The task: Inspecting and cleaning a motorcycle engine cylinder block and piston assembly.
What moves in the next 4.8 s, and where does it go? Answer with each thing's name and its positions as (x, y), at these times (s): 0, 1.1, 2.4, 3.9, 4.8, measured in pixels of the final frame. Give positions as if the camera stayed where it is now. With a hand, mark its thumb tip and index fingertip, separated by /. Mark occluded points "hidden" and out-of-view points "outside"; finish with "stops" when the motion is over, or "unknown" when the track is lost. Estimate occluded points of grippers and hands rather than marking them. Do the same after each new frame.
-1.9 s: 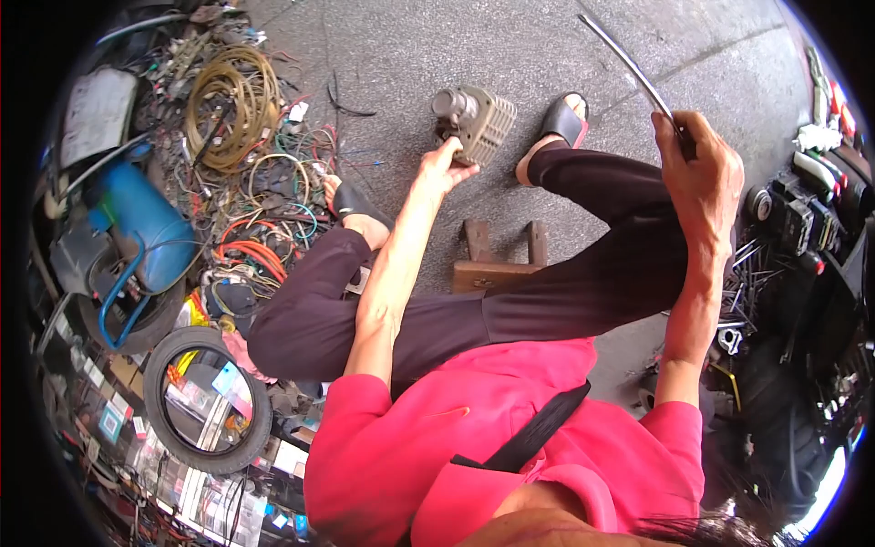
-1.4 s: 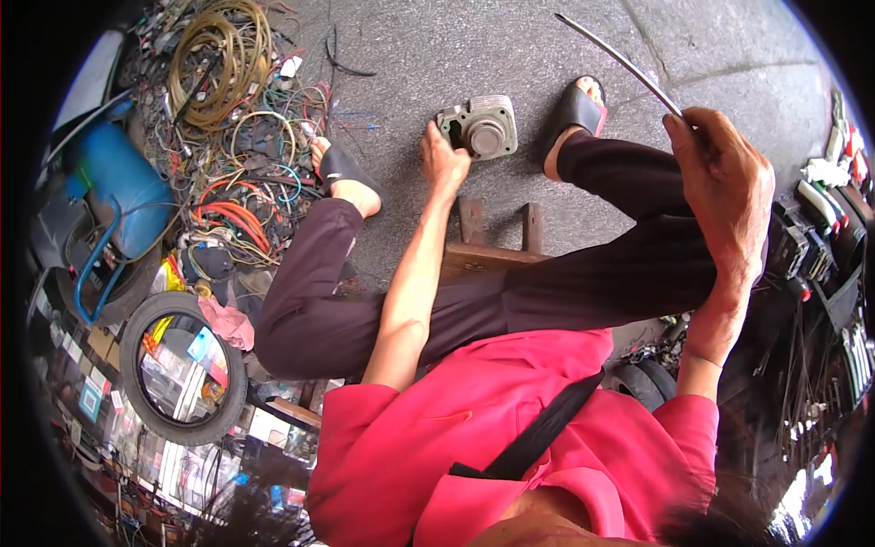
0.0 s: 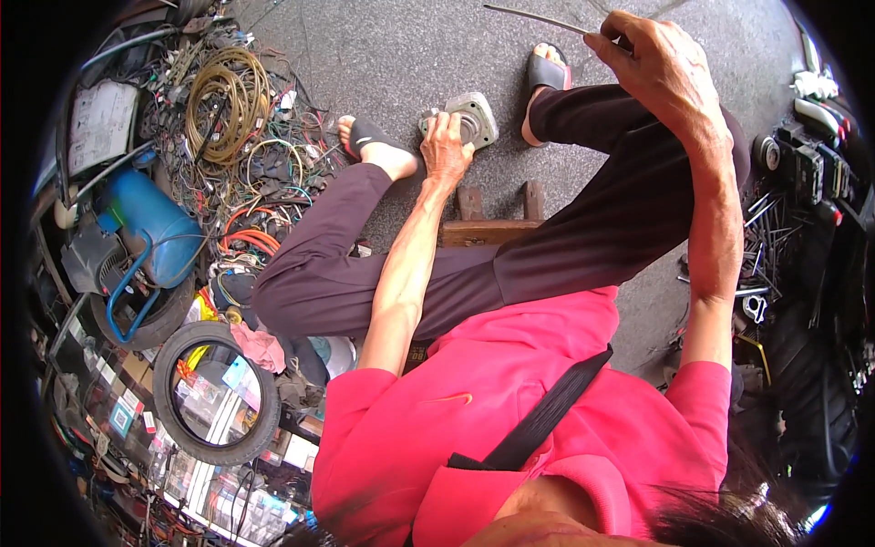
finned metal cylinder block: (465, 123) (471, 120) (470, 124) (500, 130) (510, 134)
long red-handled screwdriver: (571, 29) (513, 110) (716, 57) (695, 97) (722, 128)
left hand: (470, 144)/(462, 118) (415, 105)/(417, 108) (436, 106)/(438, 140) (497, 171)/(469, 104) (506, 126)/(502, 120)
right hand: (590, 36)/(611, 38) (524, 128)/(533, 126) (714, 93)/(721, 98) (697, 110)/(709, 107) (717, 128)/(731, 134)

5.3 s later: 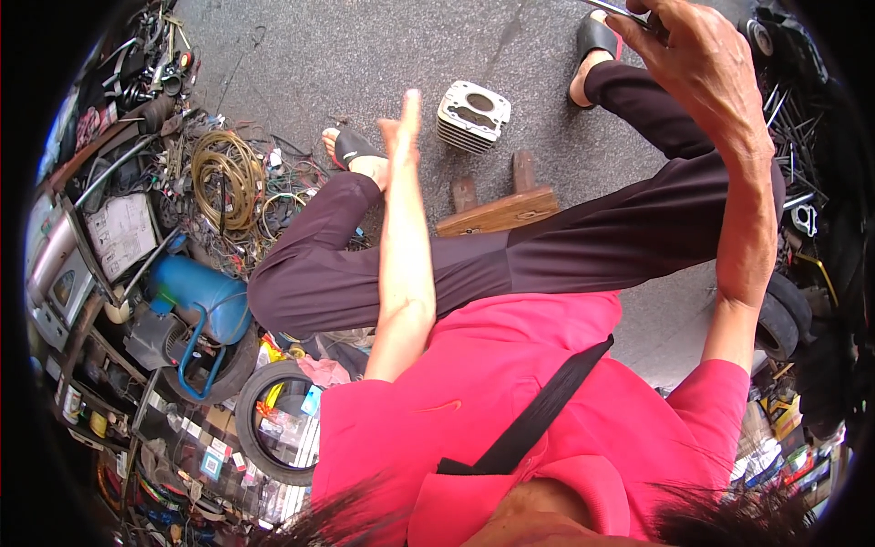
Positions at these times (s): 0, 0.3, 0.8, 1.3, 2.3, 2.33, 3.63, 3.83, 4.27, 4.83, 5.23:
finned metal cylinder block: (472, 116) (467, 116) (520, 51) (563, 96) (598, 54) (601, 58) (604, 53) (604, 57) (617, 66) (635, 89) (589, 64)
long red-handled screwdriver: (629, 15) (609, 16) (638, 181) (636, 245) hidden hidden (602, 207) stops
T-handle socket wrench: hidden hidden hidden hidden hidden hidden (760, 120) (765, 117) (723, 88) (680, 44) (680, 85)
left hand: (416, 100)/(388, 122) (466, 119)/(454, 126) (507, 81)/(505, 53) (548, 108)/(549, 101) (583, 53)/(579, 58) (585, 55)/(582, 57) (609, 25)/(600, 23) (609, 30)/(601, 25) (620, 41)/(609, 30) (629, 76)/(628, 47) (574, 57)/(560, 37)
right hand: (625, 22)/(649, 17) (648, 37)/(665, 28) (823, 123)/(814, 142) (625, 245)/(612, 252) (578, 258)/(571, 257) (579, 258)/(573, 257) (760, 134)/(762, 137) (755, 124)/(761, 128) (704, 79)/(701, 86) (695, 58)/(697, 45) (696, 103)/(697, 100)

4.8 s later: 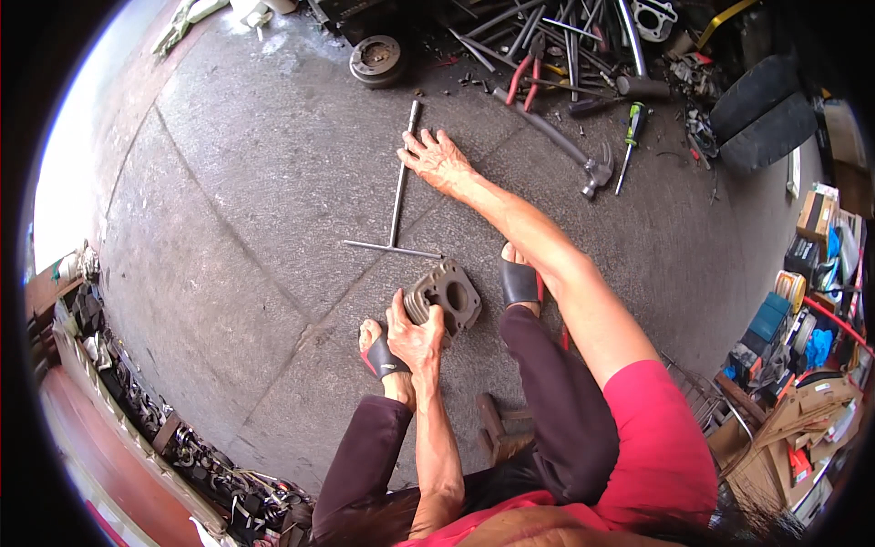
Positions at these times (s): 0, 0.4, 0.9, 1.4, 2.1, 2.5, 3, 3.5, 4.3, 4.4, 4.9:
finned metal cylinder block: (444, 298) (415, 317) (429, 308) (412, 329) (409, 335) (410, 339) (418, 340) (415, 348) (397, 373) (402, 374) (411, 359)
T-handle socket wrench: (402, 178) (451, 206) (510, 276) (492, 357) (491, 366) (484, 367) (483, 357) (492, 379) (485, 384) (478, 382) (486, 377)
left hand: (427, 310)/(398, 294) (404, 341)/(385, 332) (432, 336)/(421, 314) (421, 364)/(396, 336) (414, 371)/(391, 344) (415, 375)/(393, 347) (419, 374)/(398, 350) (418, 382)/(404, 354) (401, 412)/(377, 377) (403, 412)/(374, 378) (407, 400)/(387, 367)
right hand: (419, 162)/(403, 151) (475, 191)/(473, 185) (570, 323)/(585, 326) (544, 387)/(560, 384) (535, 393)/(552, 389) (532, 392)/(553, 389) (528, 378)/(552, 377) (539, 399)/(564, 393) (540, 405)/(559, 397) (537, 400)/(557, 393) (535, 400)/(557, 389)

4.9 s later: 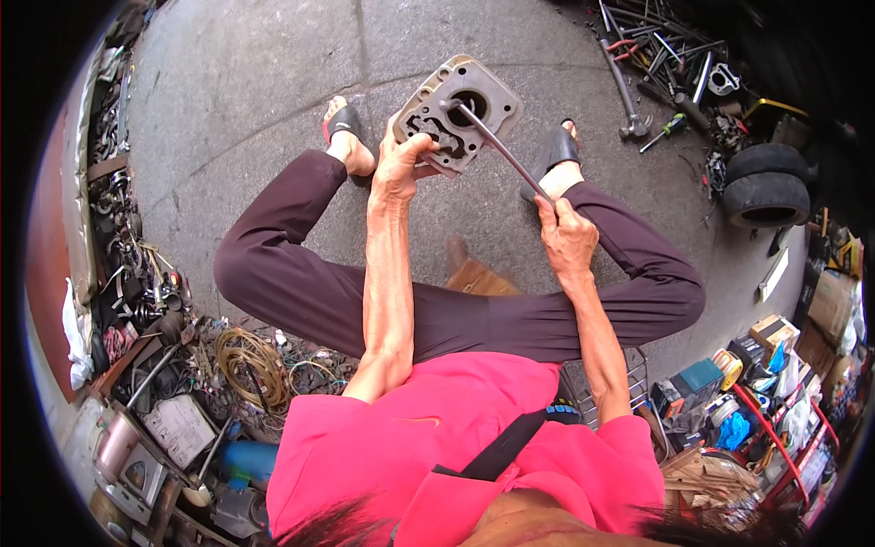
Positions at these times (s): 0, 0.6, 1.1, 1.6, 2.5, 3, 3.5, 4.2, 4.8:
finned metal cylinder block: (458, 115) (395, 111) (442, 175) (473, 187) (454, 180) (481, 191) (426, 188) (419, 129) (419, 137)
round metal piston: hidden (441, 95) hidden hidden hidden hidden (466, 176) stops
T-handle socket wrench: (511, 160) (646, 188) (640, 212) (560, 228) (558, 214) (532, 195) (635, 197) (644, 168) (627, 179)
left hand: (428, 144)/(423, 120) (378, 140)/(404, 127) (428, 199)/(418, 174) (447, 207)/(444, 186) (441, 205)/(435, 185) (456, 212)/(449, 181) (423, 200)/(402, 192) (426, 155)/(404, 124) (470, 201)/(472, 184)
right hand: (542, 203)/(558, 215) (669, 192)/(632, 189) (742, 235)/(696, 260) (646, 235)/(618, 269) (658, 239)/(624, 260) (590, 186)/(575, 214) (722, 194)/(702, 221) (709, 133)/(705, 171) (683, 150)/(676, 185)

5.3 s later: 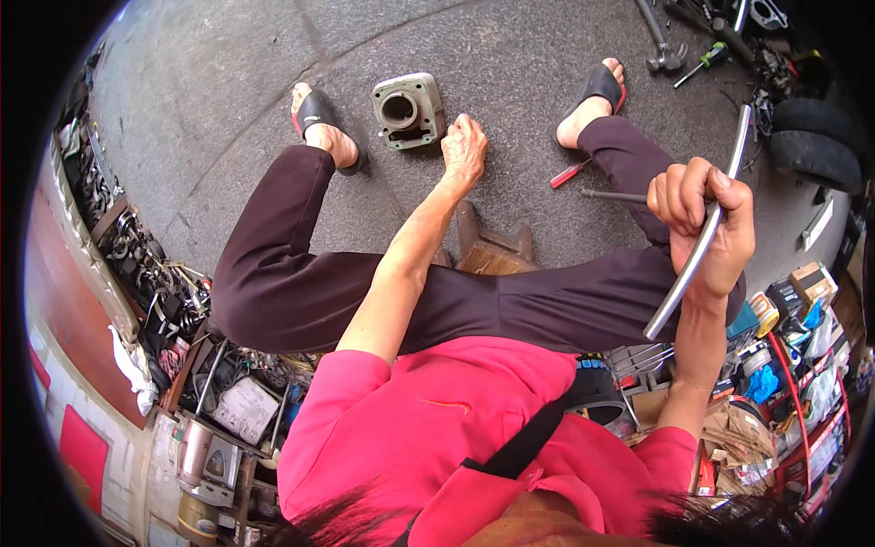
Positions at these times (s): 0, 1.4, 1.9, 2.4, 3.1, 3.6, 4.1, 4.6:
round metal piston: (455, 130) (441, 133) (398, 134) (390, 108) (393, 98) (391, 96) (402, 99) (404, 104)
T-handle socket wrench: (643, 198) (513, 130) (559, 133) (551, 132) (510, 210) (456, 156) (443, 149) (446, 150)
left hand: (470, 144)/(467, 130) (478, 140)/(430, 69) (364, 96)/(450, 108) (440, 107)/(397, 68) (441, 100)/(384, 64) (425, 96)/(386, 71) (424, 101)/(396, 81) (422, 106)/(397, 86)
right hand: (723, 171)/(704, 219) (553, 96)/(539, 93) (665, 33)/(612, 43) (559, 142)/(540, 165) (526, 246)/(518, 270) (480, 187)/(486, 211) (457, 170)/(470, 189) (457, 168)/(471, 186)

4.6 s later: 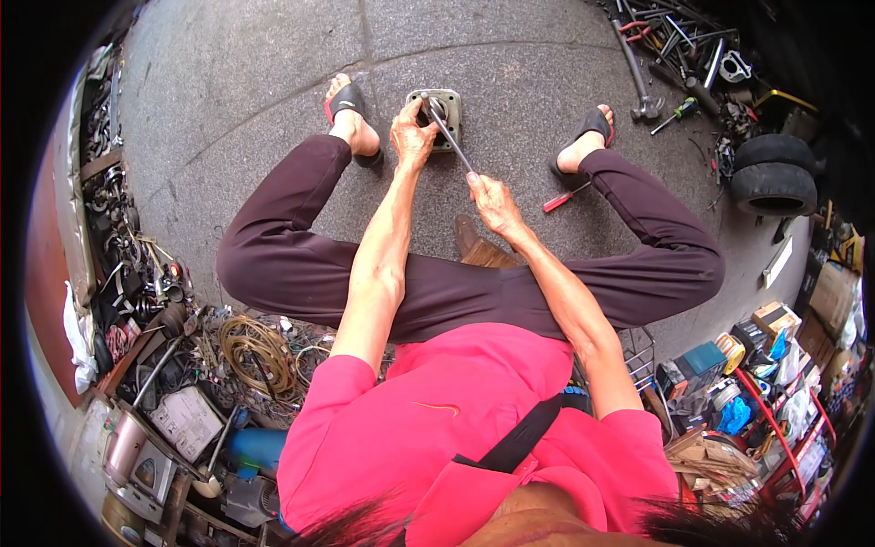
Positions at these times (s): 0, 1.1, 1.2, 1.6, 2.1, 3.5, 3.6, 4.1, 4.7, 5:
T-handle socket wrench: (462, 159) (399, 174) (398, 173) (379, 189) (386, 178) (422, 165) (418, 169) (419, 173) (416, 175) (419, 168)
steel claw hammer: (634, 71) (634, 71) (634, 71) (629, 68) (593, 96) (486, 147) (487, 135) (480, 156) (480, 152) (469, 147)
left hand: (442, 122)/(424, 100) (415, 174)/(415, 188) (401, 178)/(400, 194) (385, 186)/(383, 199) (390, 178)/(388, 196) (434, 140)/(429, 160) (428, 142)/(423, 163) (430, 145)/(426, 167) (425, 142)/(423, 165) (427, 137)/(426, 158)
right hand: (471, 174)/(476, 198) (612, 82)/(610, 92) (617, 82)/(631, 91) (622, 76)/(627, 83) (580, 89)/(588, 96) (491, 154)/(504, 144) (495, 152)/(508, 142) (484, 173)/(502, 160) (481, 175)/(495, 165) (473, 158)/(489, 147)

